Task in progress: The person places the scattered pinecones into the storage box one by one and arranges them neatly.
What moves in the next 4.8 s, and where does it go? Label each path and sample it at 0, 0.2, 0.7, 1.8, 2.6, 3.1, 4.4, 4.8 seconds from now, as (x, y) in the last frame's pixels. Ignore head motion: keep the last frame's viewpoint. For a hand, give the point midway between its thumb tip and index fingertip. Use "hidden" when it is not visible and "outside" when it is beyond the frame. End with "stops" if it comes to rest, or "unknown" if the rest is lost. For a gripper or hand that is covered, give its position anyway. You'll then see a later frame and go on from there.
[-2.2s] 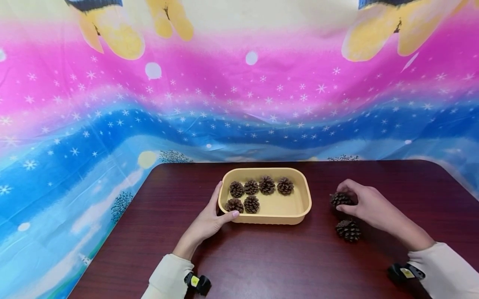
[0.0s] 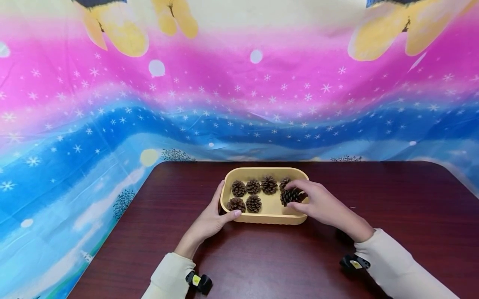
brown pinecone: (292, 196) (286, 198) (273, 199) (272, 200) (271, 202) (271, 204) (267, 200) (267, 201)
right hand: (288, 198) (282, 199) (270, 200) (268, 201) (269, 202) (271, 200) (264, 205) (264, 204)

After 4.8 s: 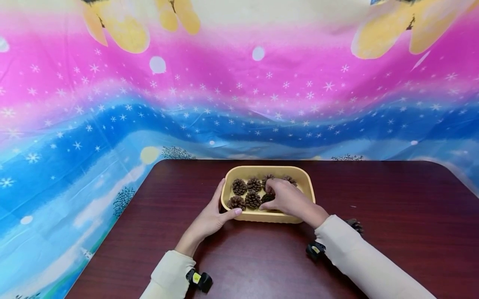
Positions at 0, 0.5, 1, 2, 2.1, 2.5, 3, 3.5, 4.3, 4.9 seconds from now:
right hand: (265, 203) (266, 203) (272, 204) (269, 204) (269, 203) (269, 204) (270, 204) (270, 204) (293, 188) (323, 190)

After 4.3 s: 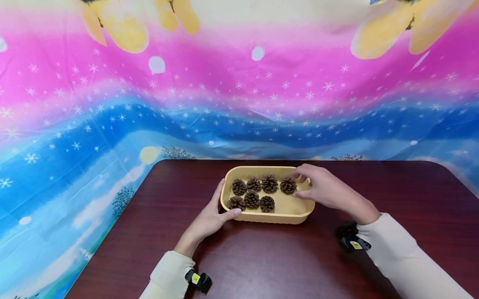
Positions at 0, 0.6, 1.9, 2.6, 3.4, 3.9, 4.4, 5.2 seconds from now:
brown pinecone: (347, 232) (347, 232) (351, 231) (348, 233) (346, 220) (340, 208) (335, 201) (320, 193)
right hand: (293, 188) (322, 190) (351, 222) (348, 231) (344, 219) (338, 208) (333, 202) (320, 192)

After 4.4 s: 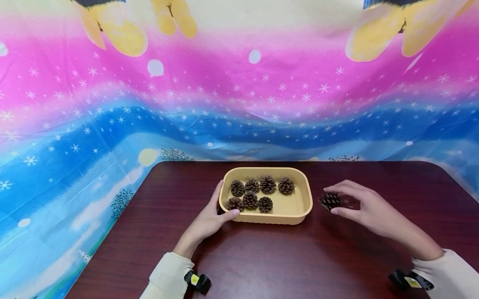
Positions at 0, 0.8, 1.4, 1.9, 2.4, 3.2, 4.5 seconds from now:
brown pinecone: (331, 200) (317, 192) (304, 190) (290, 193) (286, 198) (284, 201) hidden
right hand: (329, 201) (317, 192) (304, 190) (290, 195) (284, 201) (282, 202) unknown

